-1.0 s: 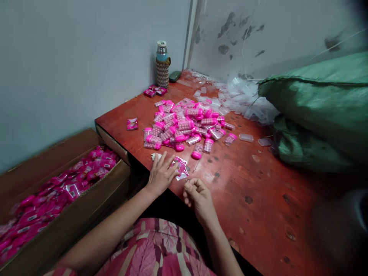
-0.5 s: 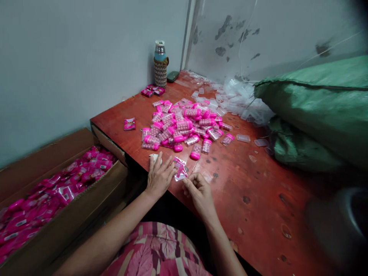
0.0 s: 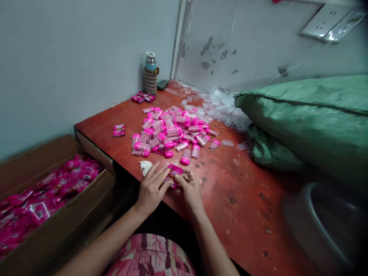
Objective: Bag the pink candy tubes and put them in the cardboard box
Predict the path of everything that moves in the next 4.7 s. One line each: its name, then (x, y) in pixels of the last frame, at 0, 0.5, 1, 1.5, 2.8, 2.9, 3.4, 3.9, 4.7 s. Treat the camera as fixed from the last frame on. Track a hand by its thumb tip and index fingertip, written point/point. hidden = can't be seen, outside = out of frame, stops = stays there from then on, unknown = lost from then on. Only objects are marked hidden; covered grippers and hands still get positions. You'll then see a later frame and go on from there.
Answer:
pink printed wrapper bag: (174, 174) (168, 178) (161, 171) (166, 168) (171, 173) (167, 173) hidden hidden hidden
pink-capped candy tube: (186, 157) (186, 159) (184, 167) (171, 182) (173, 181) (170, 180) hidden hidden hidden
pink printed wrapper bag: hidden hidden hidden hidden hidden hidden (170, 174) (173, 179) (173, 187)
left hand: (170, 182)/(172, 169) (168, 178)/(168, 182) (157, 167)/(157, 168) (163, 169)/(164, 171) (173, 181)/(175, 185) (171, 183)/(172, 187) (163, 177)/(164, 167) (168, 180)/(173, 175) (173, 185)/(172, 191)
right hand: (177, 174)/(180, 171) (190, 160)/(182, 155) (185, 172)/(182, 175) (171, 188)/(169, 192) (176, 188)/(177, 182) (174, 185)/(176, 181) (177, 185)/(174, 190) (178, 180)/(182, 173) (195, 160)/(192, 158)

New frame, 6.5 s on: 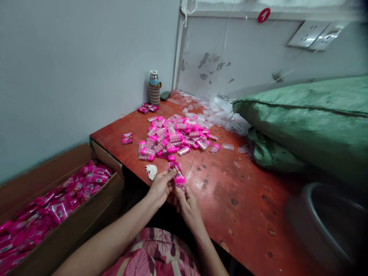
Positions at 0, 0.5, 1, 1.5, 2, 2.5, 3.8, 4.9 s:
pink printed wrapper bag: (176, 169) (178, 172) (175, 175) (172, 179) (172, 181) (132, 168) hidden hidden
pink-capped candy tube: (180, 183) (181, 185) (178, 188) (173, 188) (171, 187) (135, 172) hidden hidden
pink printed wrapper bag: hidden hidden hidden hidden hidden (169, 176) (170, 177) (158, 172)
pink-capped candy tube: (184, 151) (184, 151) (184, 151) (184, 151) (184, 151) (184, 151) (184, 151) (197, 160)
left hand: (176, 171)/(177, 174) (183, 181)/(181, 187) (178, 183)/(179, 189) (175, 187)/(175, 190) (171, 188)/(172, 196) (133, 176)/(140, 177) (169, 176)/(175, 179) (159, 172)/(160, 174)
right hand: (179, 190)/(177, 195) (179, 190)/(176, 197) (174, 193)/(173, 194) (170, 194)/(171, 197) (175, 195)/(176, 198) (172, 188)/(171, 193) (175, 177)/(179, 172) (197, 164)/(198, 162)

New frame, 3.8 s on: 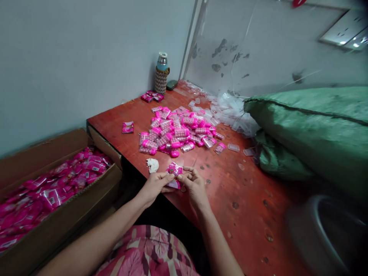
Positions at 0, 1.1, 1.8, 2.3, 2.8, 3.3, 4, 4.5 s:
pink printed wrapper bag: (174, 175) (161, 169) (170, 169) (174, 169) (178, 169) (180, 170) (179, 173) (172, 174)
pink-capped candy tube: (187, 147) (201, 158) (196, 188) (182, 184) (181, 184) (183, 185) (180, 184) (176, 184)
left hand: (174, 175)/(179, 178) (162, 168)/(162, 171) (169, 167)/(169, 168) (175, 168)/(174, 171) (180, 173)/(178, 180) (186, 179)/(183, 185) (183, 182)/(183, 189) (175, 179)/(176, 186)
right hand: (180, 176)/(184, 170) (202, 163)/(203, 161) (192, 191)/(193, 187) (179, 187)/(178, 193) (176, 186)/(176, 190) (178, 188)/(178, 192) (177, 189)/(176, 192) (183, 191)/(181, 187)

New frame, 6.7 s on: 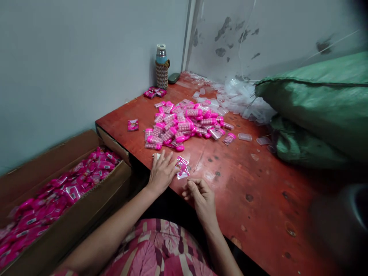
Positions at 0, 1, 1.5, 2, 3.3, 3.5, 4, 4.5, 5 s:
pink printed wrapper bag: (182, 167) (191, 165) (187, 166) (179, 164) (184, 159) (186, 160) (183, 164) (161, 163) hidden
pink-capped candy tube: (229, 139) (229, 139) (229, 139) hidden (188, 175) (189, 174) (185, 176) (167, 169) hidden
left hand: (179, 171)/(181, 162) (184, 171)/(188, 163) (189, 166)/(188, 171) (179, 159)/(179, 163) (191, 168)/(189, 173) (192, 170)/(190, 175) (188, 172)/(189, 179) (164, 172)/(167, 174) (163, 166)/(163, 156)
right hand: (191, 182)/(188, 185) (194, 164)/(196, 160) (216, 144)/(216, 146) unknown

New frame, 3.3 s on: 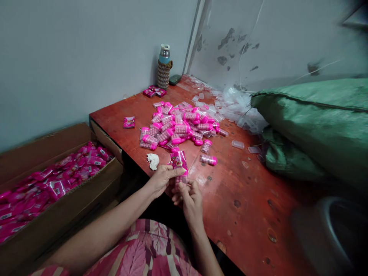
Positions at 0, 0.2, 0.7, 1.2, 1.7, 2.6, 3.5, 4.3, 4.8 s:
pink printed wrapper bag: (179, 161) (180, 162) (177, 167) (156, 163) hidden hidden hidden hidden hidden
pink-capped candy tube: (181, 178) (182, 177) (178, 179) (161, 171) hidden hidden hidden hidden hidden
pink printed wrapper bag: hidden hidden hidden (174, 169) (174, 169) (185, 169) (175, 172) (172, 163) (176, 160)
pink-capped candy tube: (208, 159) (208, 159) (208, 159) (208, 159) (208, 159) (208, 159) (207, 169) (182, 178) (181, 176)
left hand: (185, 171)/(182, 176) (185, 173)/(183, 178) (181, 175)/(181, 182) (157, 173)/(160, 176) (156, 166)/(158, 157) (177, 174)/(181, 165) (176, 173)/(175, 176) (172, 161)/(171, 163) (180, 166)/(179, 169)
right hand: (182, 183)/(182, 183) (182, 182)/(182, 183) (182, 184)/(181, 180) (177, 183)/(179, 186) (181, 184)/(179, 190) (187, 171)/(190, 167) (209, 169)/(209, 166) (180, 185)/(177, 186) (179, 183)/(176, 185)

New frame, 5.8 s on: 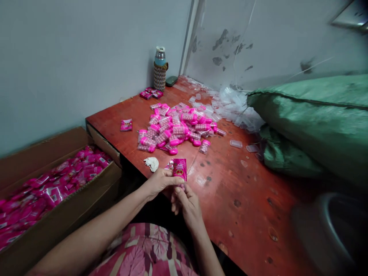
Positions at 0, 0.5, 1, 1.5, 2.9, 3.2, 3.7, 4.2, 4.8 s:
pink printed wrapper bag: (179, 169) (172, 173) hidden hidden hidden hidden hidden hidden hidden
pink printed wrapper bag: hidden hidden (173, 170) (176, 169) (169, 158) (173, 160) (175, 160) (177, 161) (176, 167)
pink-capped candy tube: (204, 146) (204, 146) (204, 146) (204, 146) (182, 176) (179, 177) (179, 177) (178, 177) (176, 180)
left hand: (184, 180)/(184, 187) (179, 184)/(175, 195) (151, 168)/(154, 158) (173, 173)/(177, 167) (168, 161)/(167, 162) (174, 164)/(174, 168) (179, 169)/(180, 175) (179, 169)/(180, 177) (178, 175)/(177, 188)
right hand: (178, 188)/(175, 192) (177, 186)/(180, 188) (181, 180)/(179, 187) (185, 174)/(187, 172) (181, 183)/(178, 186) (179, 184)/(176, 188) (178, 184)/(176, 187) (180, 181)/(176, 185) (179, 183)/(173, 188)

